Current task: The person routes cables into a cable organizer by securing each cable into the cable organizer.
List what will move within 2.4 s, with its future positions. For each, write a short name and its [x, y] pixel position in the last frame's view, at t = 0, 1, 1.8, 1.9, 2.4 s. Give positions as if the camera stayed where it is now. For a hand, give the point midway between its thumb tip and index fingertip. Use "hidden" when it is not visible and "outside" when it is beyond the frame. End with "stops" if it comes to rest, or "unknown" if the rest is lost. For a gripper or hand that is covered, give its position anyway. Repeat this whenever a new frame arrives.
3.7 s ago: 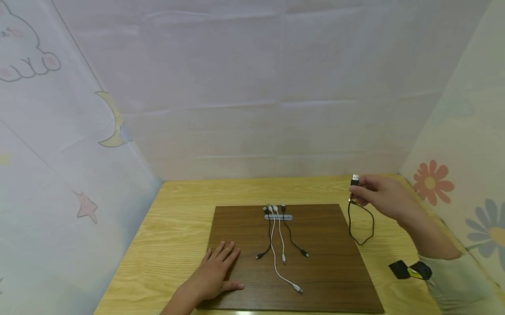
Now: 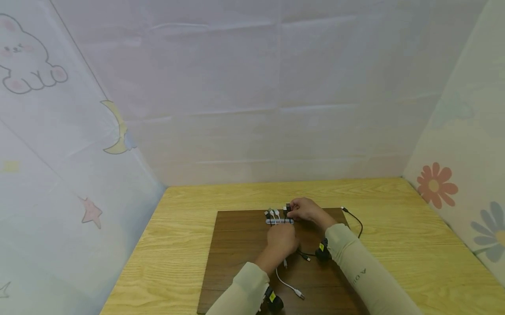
left hand: [298, 240] [301, 243] [306, 246] stops

